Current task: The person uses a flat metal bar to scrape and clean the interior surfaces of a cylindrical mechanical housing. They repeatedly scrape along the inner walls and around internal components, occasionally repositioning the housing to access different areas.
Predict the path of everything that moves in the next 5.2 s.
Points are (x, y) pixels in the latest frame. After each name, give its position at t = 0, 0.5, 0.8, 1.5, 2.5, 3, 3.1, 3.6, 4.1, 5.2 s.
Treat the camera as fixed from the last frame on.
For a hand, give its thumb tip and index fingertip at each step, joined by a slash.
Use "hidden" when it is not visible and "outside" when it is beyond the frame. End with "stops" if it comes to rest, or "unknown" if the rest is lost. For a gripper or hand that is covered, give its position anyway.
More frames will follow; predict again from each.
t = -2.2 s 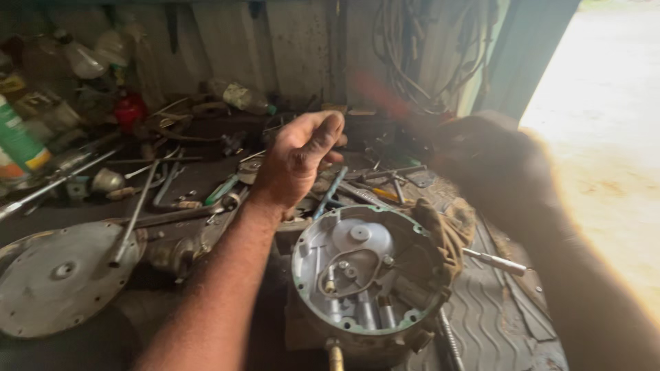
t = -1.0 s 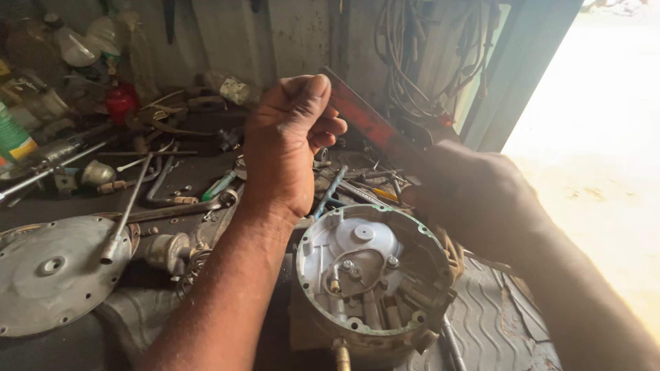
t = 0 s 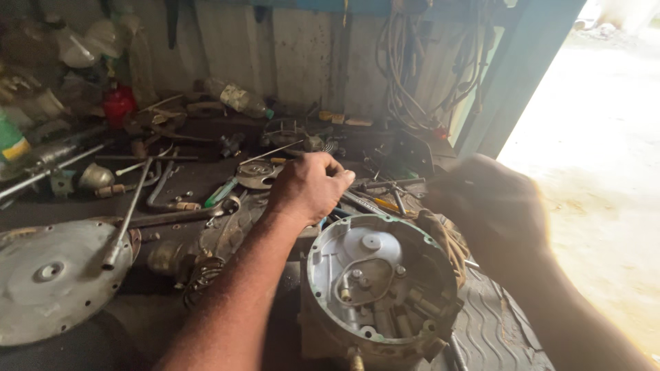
flat metal blade with worn red paint: (501, 210) (529, 233) (525, 221) (505, 208) (594, 275) outside (581, 363) outside (524, 306) outside
round silver cover plate with bolt holes: (52, 278) (52, 278) (52, 278) (52, 278) (52, 278) (52, 278) (52, 278) (52, 278) (52, 278) outside
left hand: (352, 175)/(338, 178) (347, 178)/(332, 182) (346, 177)/(333, 180) (340, 166)/(334, 180) (340, 166)/(334, 180) (341, 170)/(336, 181) (340, 169)/(334, 183) (333, 174)/(326, 187) (319, 154)/(310, 151) outside
right hand: (432, 200)/(423, 200) (446, 230)/(434, 221) (441, 229)/(428, 220) (432, 224)/(418, 215) (484, 272)/(474, 270) (509, 318)/(508, 324) (495, 301)/(496, 303) (504, 311)/(497, 313) (421, 288)/(416, 285) (520, 315)/(515, 301)

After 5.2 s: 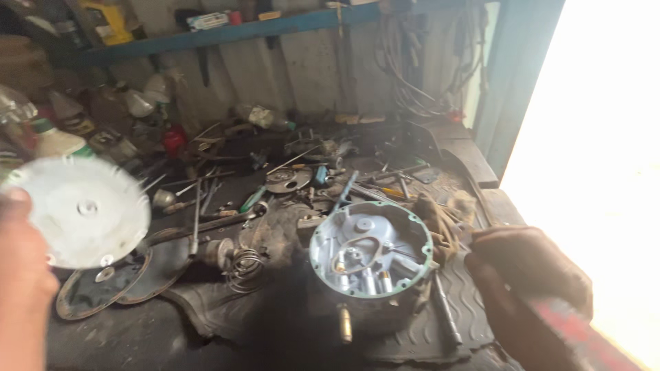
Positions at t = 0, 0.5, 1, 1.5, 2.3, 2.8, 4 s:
flat metal blade with worn red paint: (547, 312) (582, 277) (598, 293) (599, 297) (591, 290) (583, 289) (590, 297)
round silver cover plate with bolt holes: (80, 211) (337, 226) (355, 239) (363, 237) stops
left hand: (32, 193)/(42, 196) (313, 179)/(325, 182) (376, 259)/(354, 190) (392, 307)/(375, 196) (394, 276)/(358, 181) (373, 323)/(337, 201) (387, 311)/(320, 200)
right hand: (481, 250)/(480, 240) (513, 237)/(521, 226) (505, 239)/(512, 226) (502, 238)/(508, 226) (498, 239)/(504, 227) (498, 237)/(505, 228) (492, 243)/(498, 230)

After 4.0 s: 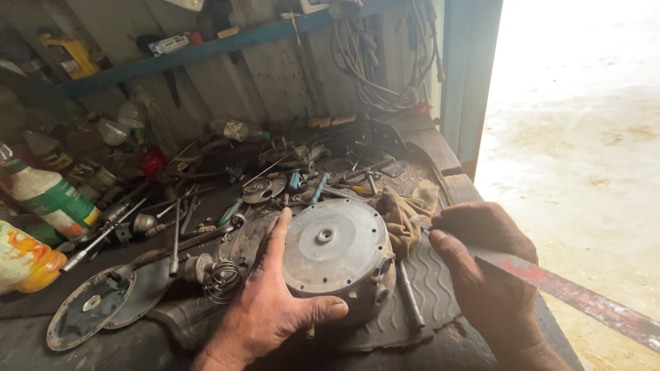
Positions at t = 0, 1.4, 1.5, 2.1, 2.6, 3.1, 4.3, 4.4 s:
flat metal blade with worn red paint: (526, 272) (518, 273) (523, 273) (525, 278) (495, 264) (497, 259) (474, 242) (464, 235)
round silver cover plate with bolt holes: (329, 243) (328, 244) (332, 243) (329, 237) (238, 211) (228, 223) (200, 245) (200, 245)
left hand: (345, 310)/(280, 211) (347, 304)/(284, 218) (354, 309)/(287, 210) (341, 297)/(314, 208) (184, 217)/(210, 221) (172, 237)/(209, 222) (269, 168)/(280, 167) (270, 170)/(280, 168)
right hand: (439, 233)/(444, 220) (437, 240)/(437, 226) (437, 240)/(438, 225) (430, 237)/(435, 221) (430, 238)/(432, 222) (433, 246)/(428, 231) (434, 264)/(424, 254) (437, 254)/(432, 254)

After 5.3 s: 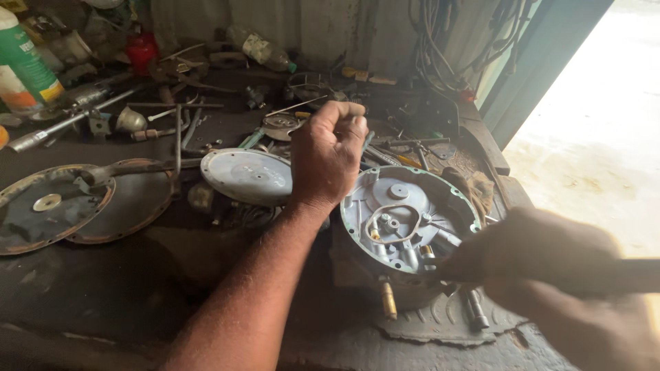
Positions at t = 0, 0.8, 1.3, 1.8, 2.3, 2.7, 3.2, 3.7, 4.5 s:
flat metal blade with worn red paint: (577, 276) (533, 256) (514, 254) (506, 238) (530, 90) (460, 64) (438, 65) (411, 56) (369, 100)
left hand: (361, 116)/(362, 111) (348, 115)/(346, 119) (349, 121)/(349, 125) (345, 120)/(345, 122) (339, 125)/(344, 123) (340, 125)/(343, 123) (340, 128)/(342, 125) (336, 122)/(342, 117) (333, 113)/(343, 116)
right hand: (495, 280)/(475, 270) (425, 253)/(410, 240) (407, 247)/(388, 229) (396, 237)/(378, 225) (431, 143)/(416, 129) (423, 138)/(413, 132) (400, 157)/(391, 141) (374, 133)/(372, 114) (358, 164)/(350, 147)

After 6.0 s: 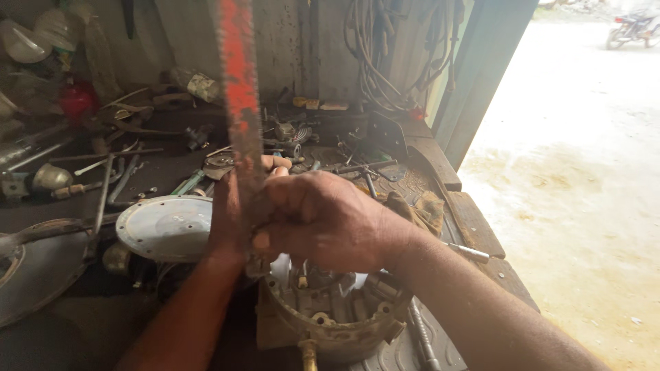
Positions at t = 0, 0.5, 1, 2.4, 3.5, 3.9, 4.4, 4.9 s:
flat metal blade with worn red paint: (244, 124) (240, 130) (234, 137) (241, 143) (314, 96) (317, 92) (316, 95) (326, 93)
left hand: (285, 178)/(283, 166) (270, 167)/(284, 168) (256, 162)/(280, 171) (289, 185)/(282, 189) (270, 177)/(283, 178) (273, 178)/(284, 179) (275, 179)/(285, 181) (279, 179)/(285, 183)
right hand: (258, 242)/(242, 229) (258, 236)/(251, 217) (253, 250)/(239, 227) (260, 252)/(256, 240) (300, 183)/(304, 175) (304, 180)/(308, 173) (306, 175)/(306, 174) (312, 176)/(319, 169)

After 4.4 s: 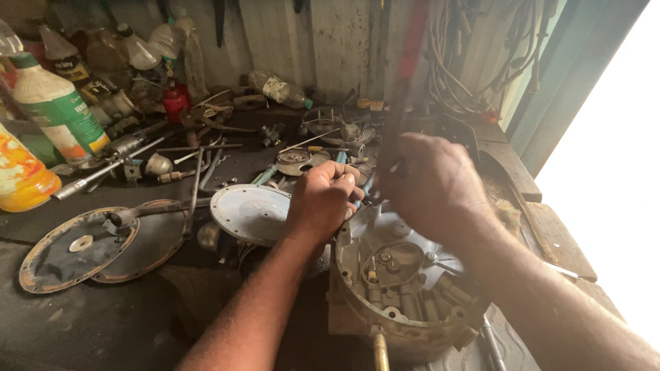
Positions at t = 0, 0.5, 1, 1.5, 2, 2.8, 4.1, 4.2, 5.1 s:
flat metal blade with worn red paint: (400, 98) (409, 96) (406, 92) (402, 96) (394, 96) (370, 108) (334, 134) (333, 134) (329, 145)
right hand: (384, 174)/(383, 173) (389, 175)/(396, 169) (384, 175)/(392, 167) (395, 172)/(399, 164) (386, 176)/(386, 167) (363, 190)/(373, 180) (339, 229)/(328, 214) (332, 239)/(325, 229) (334, 245)/(322, 235)

